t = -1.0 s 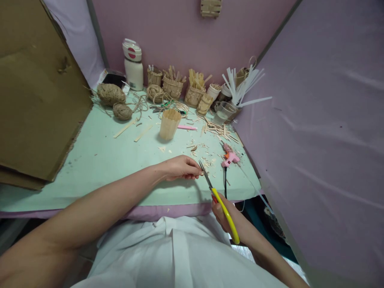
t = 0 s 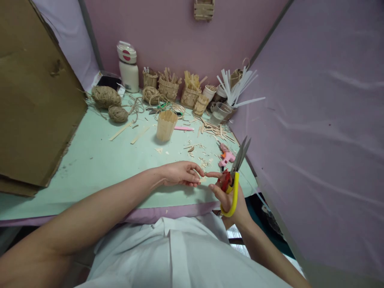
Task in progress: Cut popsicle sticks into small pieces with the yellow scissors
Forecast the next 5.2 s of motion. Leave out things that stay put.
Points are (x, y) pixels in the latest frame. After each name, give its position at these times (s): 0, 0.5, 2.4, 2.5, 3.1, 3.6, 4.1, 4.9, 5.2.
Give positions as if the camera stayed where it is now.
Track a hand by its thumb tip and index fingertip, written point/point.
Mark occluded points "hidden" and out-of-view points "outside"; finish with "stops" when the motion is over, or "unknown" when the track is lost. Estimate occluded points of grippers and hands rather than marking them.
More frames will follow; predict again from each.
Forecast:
yellow and red handled scissors: (233, 177) (230, 173) (210, 192) (210, 192) (209, 191) (212, 194) (211, 193) (215, 197) (216, 196)
small cut popsicle stick piece: (201, 179) (206, 179) (199, 166) (199, 166) (198, 166) (198, 167) (198, 168) (198, 171) (199, 171)
left hand: (206, 183)/(205, 178) (207, 183)/(205, 182) (202, 170)/(199, 169) (202, 170)/(199, 169) (202, 170)/(199, 169) (202, 171)/(199, 172) (200, 172)/(198, 172) (199, 174)/(199, 176) (200, 175)/(199, 176)
right hand: (209, 181)/(214, 180) (207, 176)/(217, 174) (200, 193)/(205, 200) (200, 194)/(206, 201) (199, 193)/(205, 202) (201, 198)/(207, 204) (200, 198)/(207, 205) (205, 202)/(213, 208) (208, 199)/(217, 206)

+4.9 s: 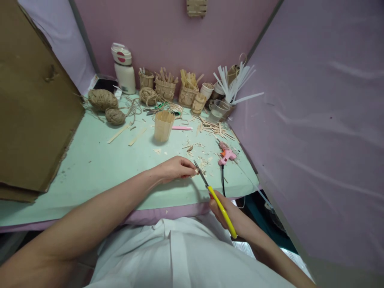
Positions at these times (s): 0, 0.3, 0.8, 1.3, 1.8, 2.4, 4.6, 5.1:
yellow and red handled scissors: (214, 197) (216, 195) (221, 185) (229, 160) (222, 156) (211, 182) (207, 183) (211, 181)
small cut popsicle stick piece: (197, 170) (197, 171) (199, 167) (201, 171) (202, 168) (195, 159) stops
left hand: (198, 174)/(197, 176) (199, 174)/(198, 176) (201, 168)/(198, 169) (203, 172)/(200, 169) (204, 170)/(201, 173) (198, 161)/(194, 160) (197, 163)/(195, 162) (199, 159)/(196, 159)
right hand: (205, 201)/(213, 207) (208, 198)/(217, 206) (216, 186)/(215, 195) (205, 169)/(217, 167) (202, 163)/(214, 160) (200, 184)/(208, 189) (197, 183)/(203, 193) (203, 181)/(205, 189)

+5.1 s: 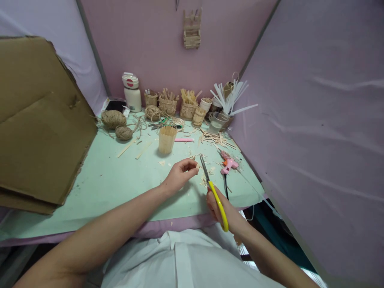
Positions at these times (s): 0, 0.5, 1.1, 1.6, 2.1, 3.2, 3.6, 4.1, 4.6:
yellow and red handled scissors: (214, 190) (210, 192) (209, 192) (211, 193) (211, 193) (217, 187) (210, 189) (193, 187) (185, 184)
small cut popsicle stick piece: (197, 166) (198, 167) (197, 168) (197, 168) (197, 169) (196, 163) (179, 163) (162, 165) (165, 166)
left hand: (201, 169)/(198, 169) (201, 172)/(198, 171) (201, 173)/(197, 171) (200, 173)/(198, 172) (200, 173)/(198, 173) (199, 167)/(197, 167) (181, 166)/(179, 166) (164, 166)/(161, 168) (169, 167)/(167, 169)
right hand: (206, 190)/(209, 199) (202, 192)/(207, 200) (201, 192)/(206, 201) (200, 198)/(207, 203) (201, 196)/(207, 204) (210, 186)/(211, 196) (202, 190)/(207, 199) (182, 191)/(194, 198) (172, 189)/(187, 195)

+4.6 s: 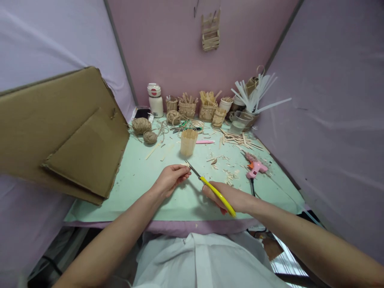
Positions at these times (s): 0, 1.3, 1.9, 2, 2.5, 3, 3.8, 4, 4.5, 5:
yellow and red handled scissors: (209, 186) (207, 186) (207, 187) (207, 186) (207, 185) (207, 183) (225, 190) (225, 192) (226, 192) (245, 181)
small cut popsicle stick piece: (189, 167) (189, 170) (189, 171) (189, 171) (189, 171) (187, 173) (183, 174) (183, 172) (185, 168) (205, 171)
left hand: (193, 168)/(191, 170) (193, 170)/(191, 173) (191, 172)/(189, 175) (191, 172)/(189, 175) (190, 172)/(189, 174) (188, 172)/(186, 175) (182, 178)/(184, 180) (185, 182)/(189, 185) (184, 171)/(185, 172) (208, 173)/(206, 173)

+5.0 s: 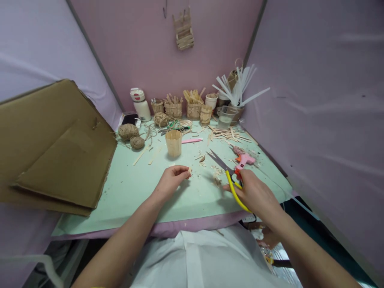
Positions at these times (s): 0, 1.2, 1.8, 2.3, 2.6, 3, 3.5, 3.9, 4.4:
yellow and red handled scissors: (230, 176) (236, 162) (233, 165) (234, 166) (239, 164) (234, 166) (229, 162) (217, 132) (204, 140)
small cut popsicle stick piece: (190, 170) (218, 171) (217, 174) (217, 175) (220, 175) (219, 176) (213, 169) hidden hidden
left hand: (192, 172)/(192, 173) (217, 176)/(215, 168) (216, 172)/(215, 177) (215, 173)/(214, 177) (215, 176)/(218, 174) (218, 176)/(216, 175) (211, 169)/(215, 168) (161, 153)/(162, 149) (156, 156)/(158, 154)
right hand: (227, 182)/(237, 180) (220, 168)/(228, 168) (219, 175)/(225, 172) (220, 176)/(226, 174) (223, 173)/(229, 172) (222, 174)/(228, 173) (211, 170)/(219, 170) (198, 140)/(205, 142) (189, 146)/(196, 146)

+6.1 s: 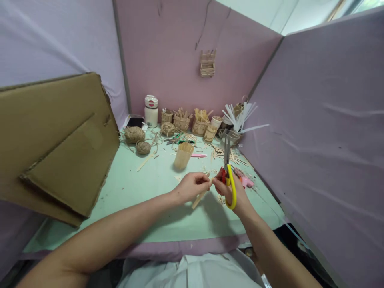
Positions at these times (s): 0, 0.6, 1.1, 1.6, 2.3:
yellow and red handled scissors: (228, 171) (231, 204) (235, 215) stops
flat wooden popsicle stick: (201, 194) (199, 197) (214, 203) (215, 209) (215, 211)
left hand: (212, 185)/(210, 187) (209, 187)/(207, 186) (222, 188)/(218, 189) (222, 193)/(217, 191) (220, 196)/(216, 193)
right hand: (209, 179)/(219, 181) (227, 204)/(230, 216) (225, 215)/(227, 225) (223, 216)/(225, 226) (223, 216)/(227, 229)

